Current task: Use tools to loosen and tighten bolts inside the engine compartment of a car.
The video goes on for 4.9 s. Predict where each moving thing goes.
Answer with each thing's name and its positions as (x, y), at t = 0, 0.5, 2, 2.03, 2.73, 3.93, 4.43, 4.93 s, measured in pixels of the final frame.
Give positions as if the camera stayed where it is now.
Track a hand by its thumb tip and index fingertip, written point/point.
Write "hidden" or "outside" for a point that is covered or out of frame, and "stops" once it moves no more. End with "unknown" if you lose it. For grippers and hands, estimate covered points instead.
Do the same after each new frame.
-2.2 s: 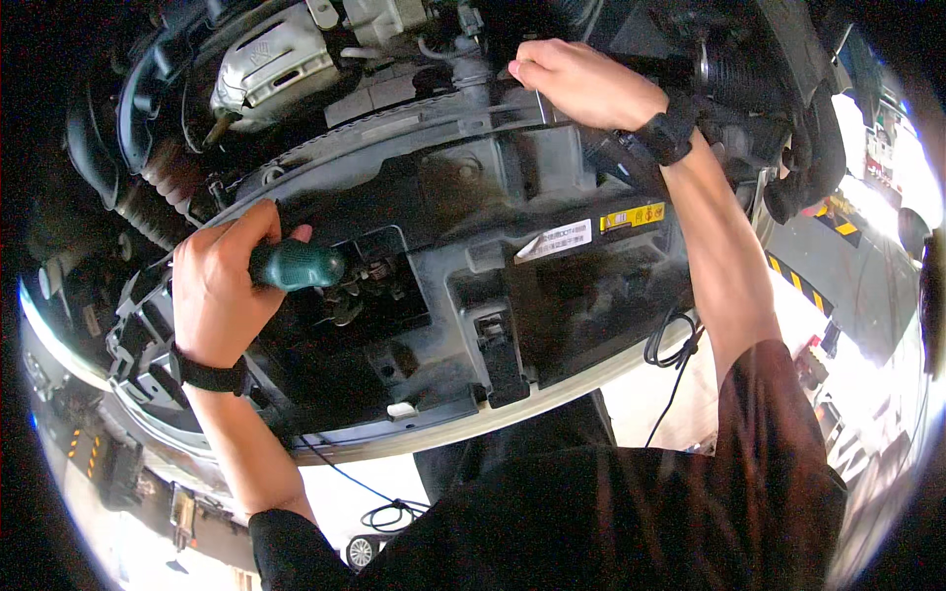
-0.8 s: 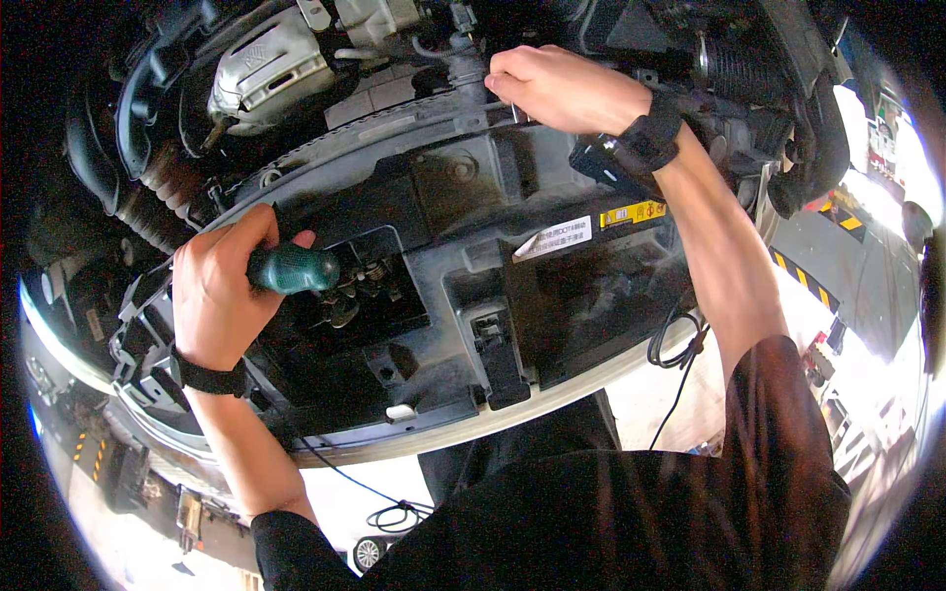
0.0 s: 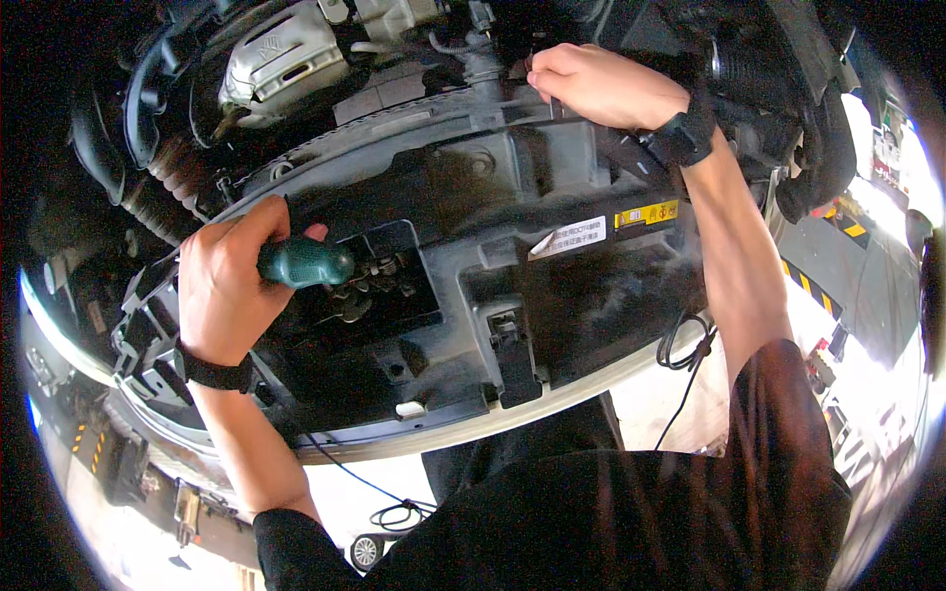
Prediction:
green-handled screwdriver: (288, 263) (287, 263) (292, 264) (292, 264) (291, 264) (284, 542) (353, 498) (342, 536)
silver open-end wrench: (553, 106) (528, 110) hidden hidden hidden (835, 329) (829, 479) (752, 464)
left hand: (317, 233)/(272, 242) (315, 233)/(270, 242) (319, 234)/(273, 243) (319, 234)/(273, 243) (320, 233)/(273, 243) (290, 523)/(263, 532) (357, 500)/(345, 495) (356, 537)/(340, 528)
right hand: (529, 76)/(550, 87) (509, 83)/(525, 90) (495, 85)/(513, 91) (498, 83)/(515, 88) (507, 88)/(527, 90) (914, 354)/(898, 355) (861, 496)/(857, 485) (797, 468)/(785, 450)

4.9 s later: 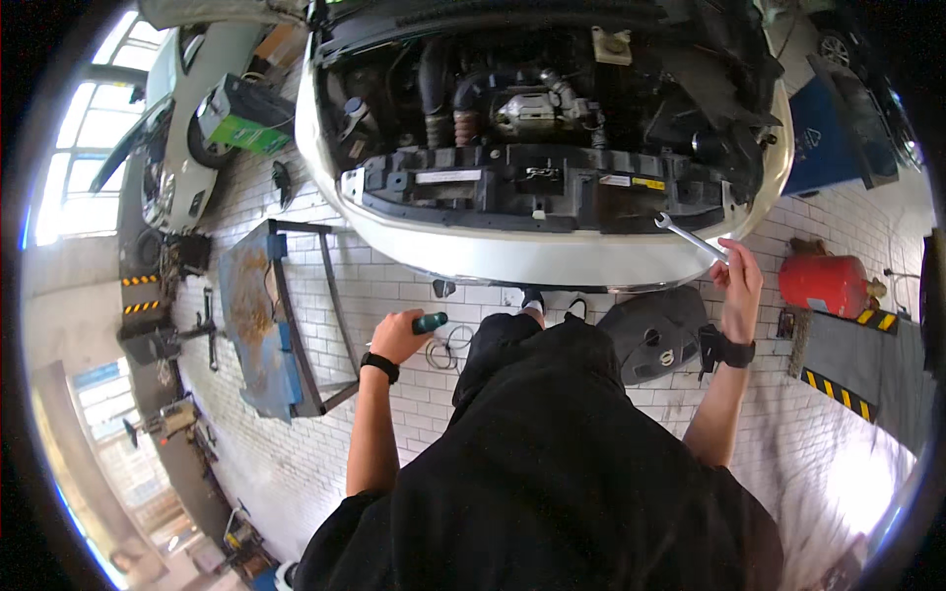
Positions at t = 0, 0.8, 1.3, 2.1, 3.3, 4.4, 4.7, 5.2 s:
green-handled screwdriver: (420, 325) (334, 276) (329, 200) (336, 197) stops
silver open-end wrench: (695, 239) (557, 184) (500, 114) (518, 119) hidden (507, 149) (509, 148) (523, 152)
left hand: (430, 330)/(424, 319) (344, 278)/(335, 270) (339, 199)/(328, 205) (343, 188)/(327, 201) stops
right hand: (734, 249)/(719, 241) (588, 202)/(585, 188) (521, 112)/(519, 111) (528, 114)/(529, 116) (498, 134)/(502, 136) (515, 144)/(510, 146) (516, 142)/(512, 144) (522, 145)/(521, 149)

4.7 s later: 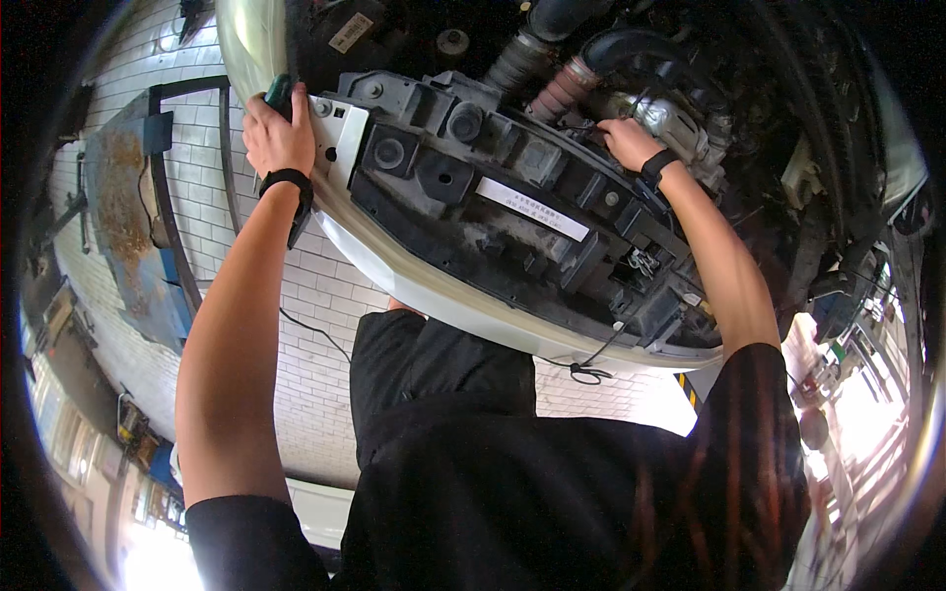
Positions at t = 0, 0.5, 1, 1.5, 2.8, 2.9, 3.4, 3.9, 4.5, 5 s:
silver open-end wrench: (594, 130) (608, 147) (593, 134) (586, 131) (581, 130) (586, 132) (585, 132) (585, 134) (584, 133) hidden
right hand: (613, 136)/(599, 124) (614, 141)/(605, 138) (609, 138)/(598, 128) (606, 136)/(599, 130) (600, 136)/(594, 129) (602, 144)/(596, 138) stops

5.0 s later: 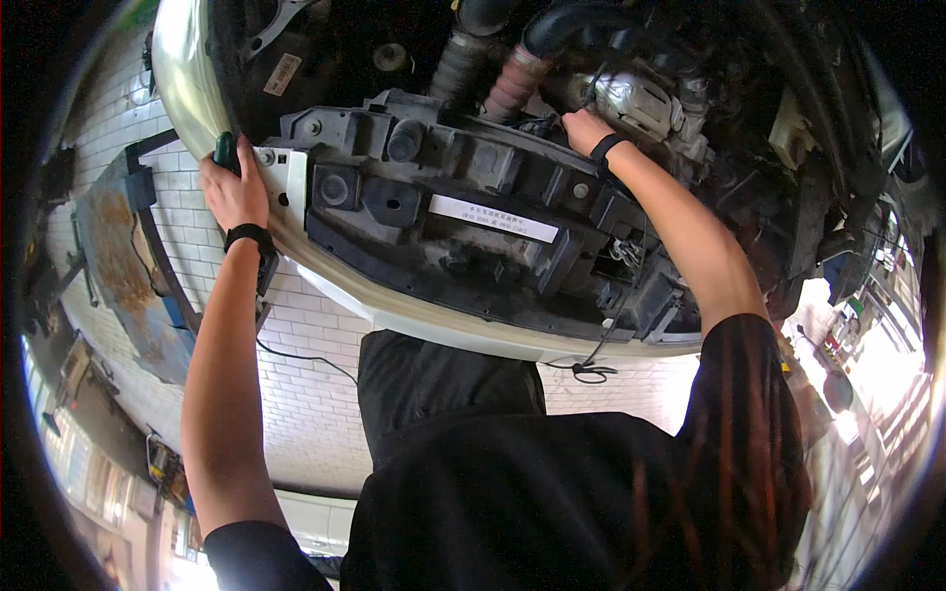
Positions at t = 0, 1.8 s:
left hand: (243, 136)/(215, 152) (347, 345)/(317, 317)
right hand: (573, 129)/(572, 129) (522, 442)/(518, 443)

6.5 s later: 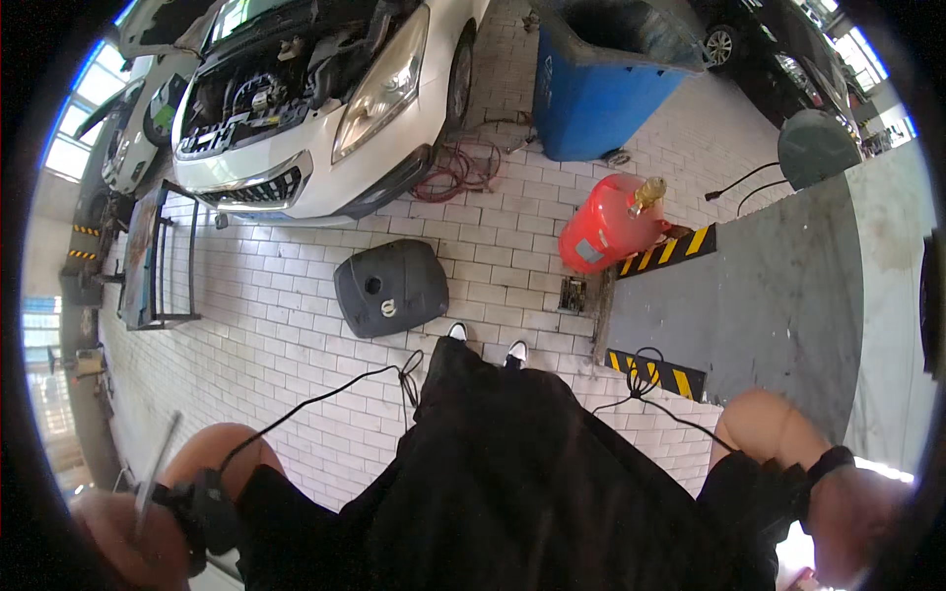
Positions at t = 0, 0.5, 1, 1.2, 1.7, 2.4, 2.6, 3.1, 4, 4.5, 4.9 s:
green-handled screwdriver: hidden hidden (123, 376) (288, 325) (361, 405) (349, 421) (347, 451) (371, 487) (371, 512) (299, 490) (261, 452)
silver open-end wrench: hidden hidden hidden (724, 326) (613, 399) (613, 380) (603, 372) (591, 334) (438, 287) (272, 287) (284, 268)

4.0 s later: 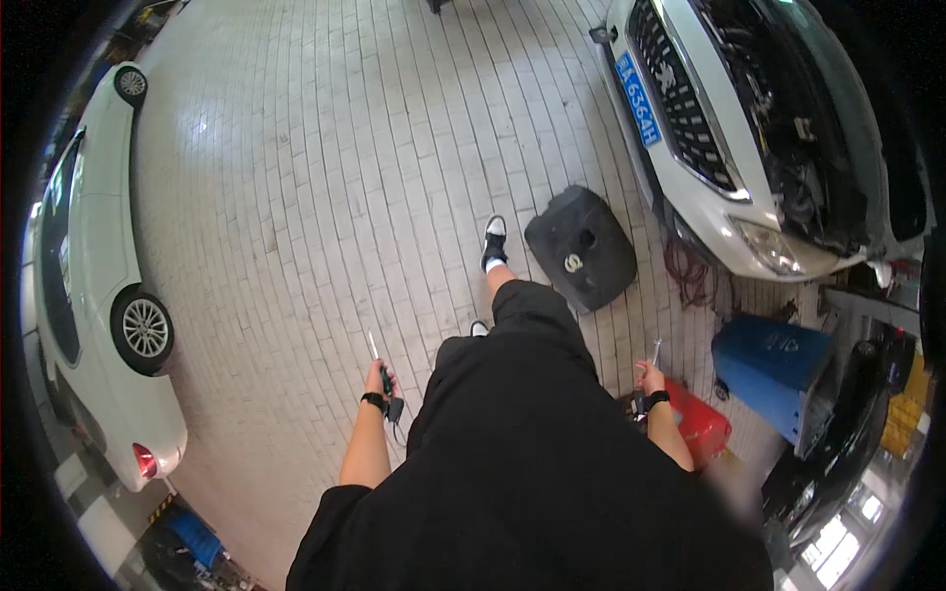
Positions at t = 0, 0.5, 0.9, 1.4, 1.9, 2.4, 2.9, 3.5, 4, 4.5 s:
green-handled screwdriver: (381, 366) (349, 272) (355, 186) outside outside outside outside outside outside outside
silver open-end wrench: (655, 355) (612, 172) (617, 167) (605, 122) (598, 26) (609, 11) outside outside outside outside
left hand: (379, 359)/(385, 366) (339, 257)/(357, 267) (352, 172)/(359, 181) outside outside outside outside outside outside outside
right hand: (647, 356)/(633, 359) (612, 176)/(606, 182) (614, 173)/(609, 177) (600, 125)/(594, 126) (597, 29)/(591, 31) (608, 12)/(602, 11) outside outside outside outside

